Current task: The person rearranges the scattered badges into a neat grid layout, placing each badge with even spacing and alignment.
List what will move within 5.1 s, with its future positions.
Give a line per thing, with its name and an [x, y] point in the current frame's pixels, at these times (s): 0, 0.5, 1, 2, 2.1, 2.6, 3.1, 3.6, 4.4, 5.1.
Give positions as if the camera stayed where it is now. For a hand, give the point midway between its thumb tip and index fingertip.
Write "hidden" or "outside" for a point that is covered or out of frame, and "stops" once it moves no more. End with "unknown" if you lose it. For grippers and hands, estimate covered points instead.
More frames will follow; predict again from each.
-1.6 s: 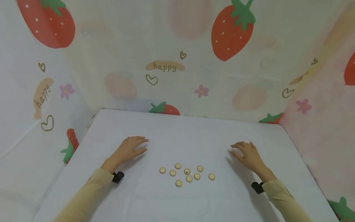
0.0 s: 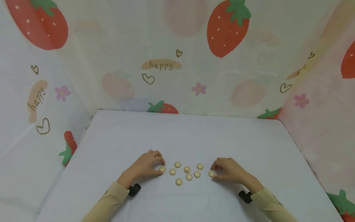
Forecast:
round gold badge: [211, 174] [211, 175] [211, 175] [210, 164] [210, 162] [212, 152] [212, 142] [213, 138] stops
right hand: [207, 169] [207, 171] [207, 171] [206, 160] [207, 159] [208, 150] [209, 141] [209, 137] [208, 135] [208, 134]

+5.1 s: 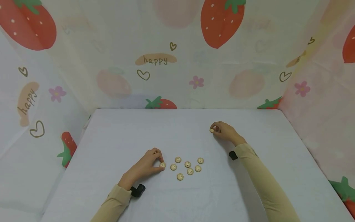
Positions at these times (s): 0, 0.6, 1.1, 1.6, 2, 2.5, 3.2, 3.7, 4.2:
right hand: [207, 129] [208, 129] [207, 134] [202, 140] [199, 147] [198, 154] stops

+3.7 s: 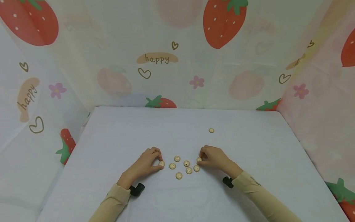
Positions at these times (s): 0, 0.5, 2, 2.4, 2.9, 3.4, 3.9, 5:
round gold badge: [199, 160] [200, 160] [202, 142] [202, 136] [201, 132] stops
right hand: [196, 157] [197, 157] [199, 140] [198, 134] [197, 131] stops

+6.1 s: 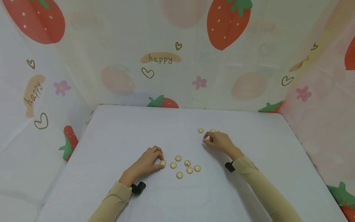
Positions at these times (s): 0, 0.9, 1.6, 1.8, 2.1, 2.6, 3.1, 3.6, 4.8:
round gold badge: [197, 168] [197, 168] [197, 168] [197, 168] [197, 168] [197, 168] [197, 168] [197, 165] [192, 144]
right hand: [200, 138] [196, 150] [195, 159] [194, 162] [194, 165] [193, 166] [193, 165] [193, 162] [189, 142]

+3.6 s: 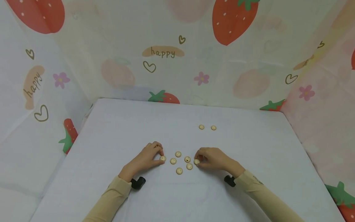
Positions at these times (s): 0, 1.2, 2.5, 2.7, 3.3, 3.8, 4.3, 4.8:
round gold badge: [197, 162] [192, 140] [190, 128] stops
right hand: [193, 158] [190, 138] [188, 126] [187, 125] [187, 125] [187, 125] [188, 124] [190, 125]

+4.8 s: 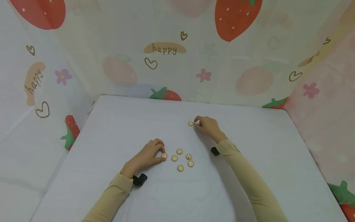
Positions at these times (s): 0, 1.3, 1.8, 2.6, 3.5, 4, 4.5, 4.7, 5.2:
round gold badge: [191, 163] [191, 163] [191, 163] [191, 163] [190, 164] [190, 165] [190, 161] [190, 158] [191, 152]
right hand: [192, 123] [191, 138] [191, 148] [188, 159] [187, 161] [186, 161] [186, 158] [187, 156] [188, 149]

